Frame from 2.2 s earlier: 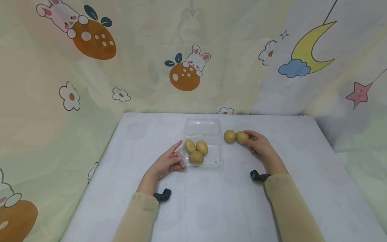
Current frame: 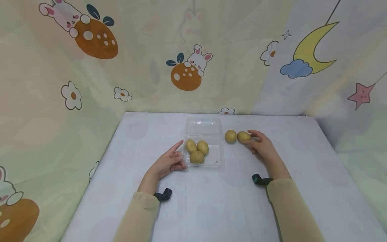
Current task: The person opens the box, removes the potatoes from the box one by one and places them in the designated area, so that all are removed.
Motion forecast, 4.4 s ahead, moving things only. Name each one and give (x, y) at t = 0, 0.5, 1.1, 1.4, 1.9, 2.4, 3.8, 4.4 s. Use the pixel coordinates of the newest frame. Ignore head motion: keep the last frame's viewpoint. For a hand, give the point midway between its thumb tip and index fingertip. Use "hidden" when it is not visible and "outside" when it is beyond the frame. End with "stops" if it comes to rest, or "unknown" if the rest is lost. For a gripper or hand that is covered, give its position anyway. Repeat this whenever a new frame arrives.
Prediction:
right hand: (249, 136) (250, 133) (231, 140) (223, 144) (216, 148) (211, 150) (198, 156) (197, 157)

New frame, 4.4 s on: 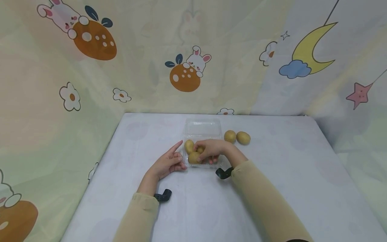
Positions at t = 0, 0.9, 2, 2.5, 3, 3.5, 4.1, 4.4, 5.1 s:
brownish round potato: (195, 158) (196, 158) (194, 158) (198, 155) (204, 150) (212, 148) (228, 145) (238, 144) (257, 141)
right hand: (197, 158) (197, 157) (195, 158) (198, 153) (207, 148) (214, 146) (230, 142) (241, 141) (262, 138)

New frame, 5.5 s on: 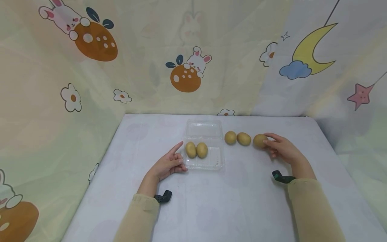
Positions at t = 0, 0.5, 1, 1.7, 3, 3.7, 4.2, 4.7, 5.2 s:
right hand: (266, 138) (264, 138) (262, 138) (262, 138) (264, 139) (266, 138) (269, 133) (256, 132) (236, 138)

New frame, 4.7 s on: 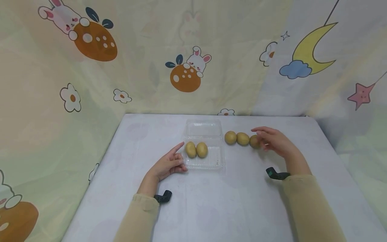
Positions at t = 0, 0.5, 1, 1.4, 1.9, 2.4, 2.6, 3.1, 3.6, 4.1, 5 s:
right hand: (256, 132) (236, 138) (220, 142) (214, 144) (209, 147) (206, 149) (205, 151) (203, 153) stops

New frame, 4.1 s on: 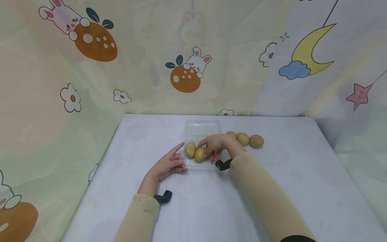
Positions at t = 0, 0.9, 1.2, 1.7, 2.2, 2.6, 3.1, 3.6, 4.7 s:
yellow oval potato: (201, 155) (201, 154) (201, 154) (204, 148) (215, 143) (224, 141) (233, 145) (234, 150) (233, 152)
right hand: (201, 155) (201, 155) (201, 154) (205, 149) (217, 144) (225, 142) (235, 146) (236, 150) (235, 152)

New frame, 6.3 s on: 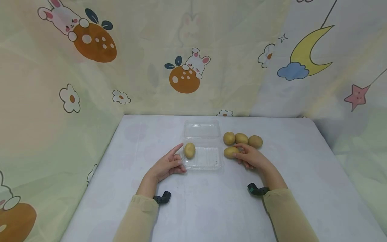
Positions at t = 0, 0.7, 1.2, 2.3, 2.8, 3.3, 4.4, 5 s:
right hand: (234, 152) (235, 148) (235, 145) (214, 143) (204, 145) (195, 146) (191, 151) (190, 152)

